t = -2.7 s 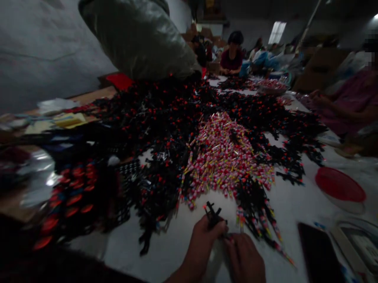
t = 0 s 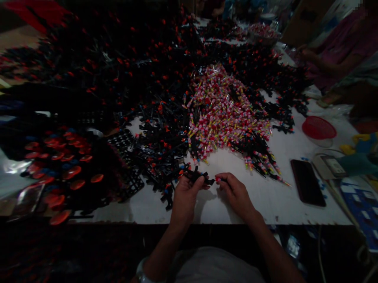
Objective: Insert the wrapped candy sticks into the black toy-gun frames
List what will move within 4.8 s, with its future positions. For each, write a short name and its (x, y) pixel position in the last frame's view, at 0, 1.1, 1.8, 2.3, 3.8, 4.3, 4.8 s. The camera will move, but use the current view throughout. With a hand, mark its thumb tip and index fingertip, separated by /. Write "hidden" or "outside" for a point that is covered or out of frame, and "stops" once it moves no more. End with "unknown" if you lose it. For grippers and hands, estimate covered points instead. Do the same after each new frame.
black toy-gun frame: (197, 176) (227, 160) hidden hidden hidden hidden hidden
black toy-gun frame: hidden hidden hidden (169, 167) (165, 167) (177, 174) (176, 167)
wrapped candy stick: (219, 180) (244, 170) hidden hidden hidden hidden hidden
left hand: (203, 178)/(200, 177) (221, 177)/(219, 172) (272, 239)/(270, 224) (182, 179)/(178, 168) (170, 160)/(172, 157) (182, 170)/(180, 166) (182, 164)/(177, 160)
right hand: (220, 184)/(215, 180) (241, 173)/(239, 162) (214, 173)/(206, 164) (225, 184)/(225, 183) (209, 157)/(211, 156) (209, 157)/(205, 155) (205, 156)/(200, 154)

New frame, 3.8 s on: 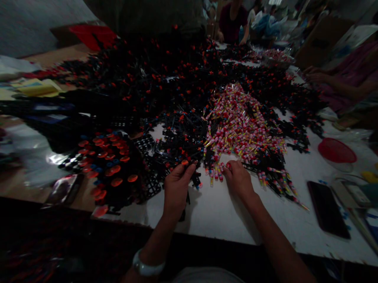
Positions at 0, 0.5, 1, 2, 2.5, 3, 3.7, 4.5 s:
black toy-gun frame: (189, 171) (198, 180) (197, 173) (207, 184) (208, 185) (209, 185) (246, 172) hidden
wrapped candy stick: (227, 167) hidden hidden (225, 190) (228, 193) (227, 196) (265, 178) hidden
left hand: (194, 166)/(195, 163) (204, 176)/(201, 172) (205, 171)/(197, 167) (219, 188)/(216, 185) (219, 188)/(216, 184) (217, 191)/(214, 187) (224, 187)/(220, 180) (190, 205)/(188, 189)
right hand: (226, 167)/(227, 167) (226, 167)/(221, 165) (220, 165)/(216, 163) (225, 194)/(223, 192) (229, 197)/(225, 194) (225, 200)/(223, 200) (269, 186)/(265, 177) (230, 182)/(223, 179)

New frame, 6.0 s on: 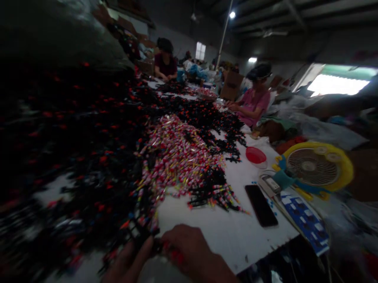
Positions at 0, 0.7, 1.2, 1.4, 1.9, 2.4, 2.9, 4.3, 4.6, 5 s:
black toy-gun frame: hidden (140, 253) (135, 257) (140, 255) (147, 258) hidden hidden hidden hidden hidden
black toy-gun frame: hidden outside outside outside outside outside outside (98, 278) (99, 279) (103, 275)
wrapped candy stick: (167, 248) (175, 249) (167, 264) (173, 256) (178, 258) hidden hidden hidden hidden hidden
wrapped candy stick: hidden hidden hidden hidden hidden (157, 228) (158, 231) (161, 253) (164, 251) (160, 261)
right hand: (161, 258)/(160, 247) (173, 260)/(173, 255) (163, 275)/(164, 274) (171, 265)/(171, 262) (177, 263)/(179, 259) (174, 227)/(164, 223) (164, 233)/(157, 229) (157, 262)/(162, 253) (159, 259)/(163, 251) (159, 269)/(158, 262)

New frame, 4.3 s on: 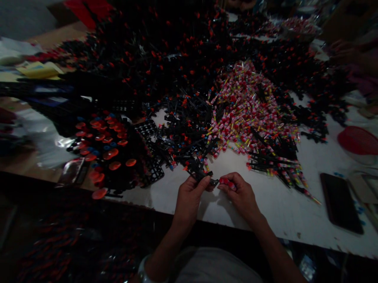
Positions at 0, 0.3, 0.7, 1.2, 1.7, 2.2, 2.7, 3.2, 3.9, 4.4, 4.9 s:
black toy-gun frame: hidden hidden hidden hidden hidden (198, 167) (209, 176) (212, 181) (206, 175) stops
wrapped candy stick: (224, 182) (225, 181) (222, 185) (223, 185) (224, 194) hidden hidden hidden hidden hidden hidden
wrapped candy stick: hidden hidden hidden hidden hidden (220, 165) (227, 168) (230, 177) (227, 186) (226, 185) (221, 190)
left hand: (210, 177)/(211, 177) (211, 178)/(212, 177) (210, 178)/(210, 178) (214, 179)/(212, 177) (218, 183)/(217, 181) (197, 177)/(199, 166) (200, 181)/(204, 168) (211, 189)/(210, 180) (215, 176)/(211, 173) (215, 176)/(210, 172) (211, 174)/(208, 174)
right hand: (220, 185)/(222, 182) (221, 184)/(223, 181) (220, 190)/(218, 185) (220, 188)/(220, 184) (218, 194)/(219, 194) (220, 166)/(220, 162) (227, 172)/(229, 170) (228, 179)/(226, 175) (226, 191)/(224, 187) (225, 190)/(223, 186) (218, 192)/(218, 191)

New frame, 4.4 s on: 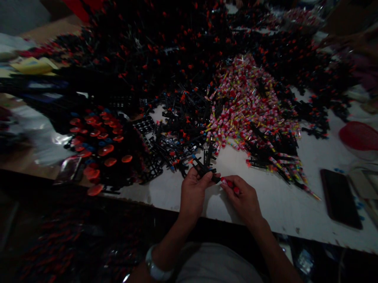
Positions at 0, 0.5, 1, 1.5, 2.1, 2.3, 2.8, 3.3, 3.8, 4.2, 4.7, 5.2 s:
black toy-gun frame: hidden hidden hidden (218, 163) (203, 174) (202, 174) (201, 176) (201, 175) (244, 155) hidden hidden hidden
black toy-gun frame: hidden hidden hidden hidden hidden hidden hidden hidden hidden (188, 139) (186, 142) (211, 154)
wrapped candy stick: hidden hidden hidden (248, 164) (221, 189) (230, 180) (226, 180) (224, 185) (263, 168) hidden hidden hidden
wrapped candy stick: hidden hidden hidden hidden hidden hidden hidden hidden hidden hidden (223, 150) (233, 168)
left hand: (213, 173)/(208, 169) (210, 171)/(207, 170) (216, 172)/(214, 172) (213, 169)/(213, 166) (212, 173)/(216, 173) (211, 173)/(212, 172) (213, 176)/(213, 176) (212, 176)/(211, 177) (213, 168)/(213, 164) (192, 144)/(192, 138) (187, 138)/(187, 138) (212, 153)/(210, 151)
right hand: (223, 186)/(222, 182) (217, 188)/(216, 188) (220, 188)/(224, 190) (240, 162)/(240, 154) (215, 189)/(214, 180) (225, 185)/(224, 180) (226, 184)/(221, 178) (222, 187)/(217, 188) (259, 169)/(258, 159) (219, 153)/(211, 150) (219, 152)/(216, 149) (220, 164)/(219, 166)

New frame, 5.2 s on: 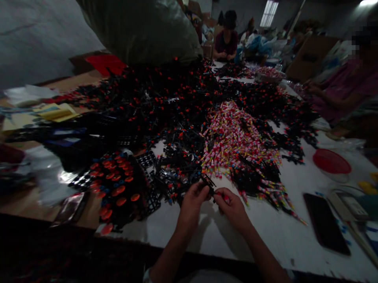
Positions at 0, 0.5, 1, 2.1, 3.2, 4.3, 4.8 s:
black toy-gun frame: (207, 186) (201, 194) (202, 195) (237, 180) hidden hidden hidden
black toy-gun frame: hidden hidden hidden hidden (204, 183) (201, 191) (203, 194)
wrapped candy stick: (226, 199) (226, 199) (222, 200) (249, 191) hidden hidden hidden
wrapped candy stick: hidden hidden hidden hidden (217, 180) (220, 198) (221, 206)
left hand: (207, 186)/(206, 183) (210, 193)/(210, 193) (211, 194)/(210, 194) (211, 178)/(210, 175) (201, 191)/(204, 188) (208, 194)/(207, 192) (211, 197)/(209, 195)
right hand: (215, 195)/(214, 197) (222, 204)/(221, 196) (221, 203)/(220, 201) (246, 191)/(247, 184) (215, 189)/(213, 180) (219, 201)/(216, 201) (216, 205)/(213, 211)

